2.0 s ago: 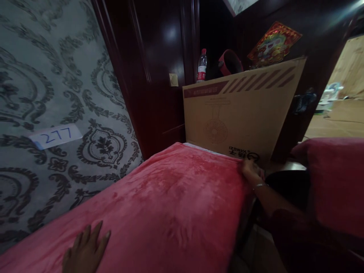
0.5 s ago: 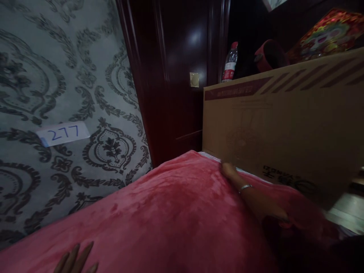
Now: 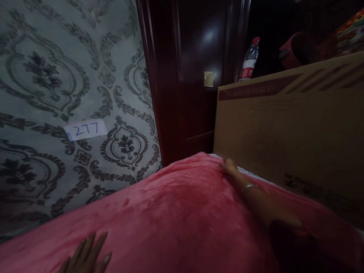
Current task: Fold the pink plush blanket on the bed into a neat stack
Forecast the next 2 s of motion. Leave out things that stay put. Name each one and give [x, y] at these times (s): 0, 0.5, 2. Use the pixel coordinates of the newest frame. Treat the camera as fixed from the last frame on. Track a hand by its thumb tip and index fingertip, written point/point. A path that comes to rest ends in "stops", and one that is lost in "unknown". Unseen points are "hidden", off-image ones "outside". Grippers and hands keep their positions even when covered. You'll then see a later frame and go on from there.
pink plush blanket: [151, 231] [146, 249] hidden
right hand: [218, 166]/[217, 166] [215, 231]/[211, 226] unknown

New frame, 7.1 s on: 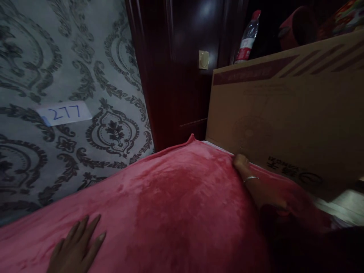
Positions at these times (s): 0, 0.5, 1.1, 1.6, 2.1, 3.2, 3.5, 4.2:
pink plush blanket: [148, 220] [154, 257] outside outside outside outside outside outside
left hand: [98, 240]/[101, 221] [100, 239]/[103, 228] outside outside outside outside unknown
right hand: [234, 157]/[234, 159] [206, 179]/[203, 171] [168, 218]/[166, 217] [135, 243]/[133, 243] [135, 232]/[134, 239] [130, 253]/[137, 245] outside/[138, 262] [145, 266]/[141, 251]

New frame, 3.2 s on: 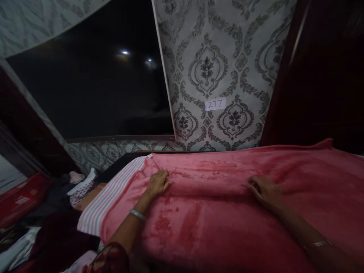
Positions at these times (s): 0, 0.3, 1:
left hand: [171, 181]/[168, 179] [159, 185]/[158, 184] [123, 174]/[126, 172]
right hand: [247, 184]/[248, 185] [250, 200]/[247, 193] [252, 198]/[247, 190]

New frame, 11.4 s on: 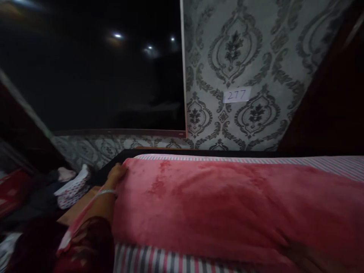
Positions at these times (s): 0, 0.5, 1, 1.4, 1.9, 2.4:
pink plush blanket: hidden [223, 197] [215, 182] [221, 188] [238, 191] [242, 198]

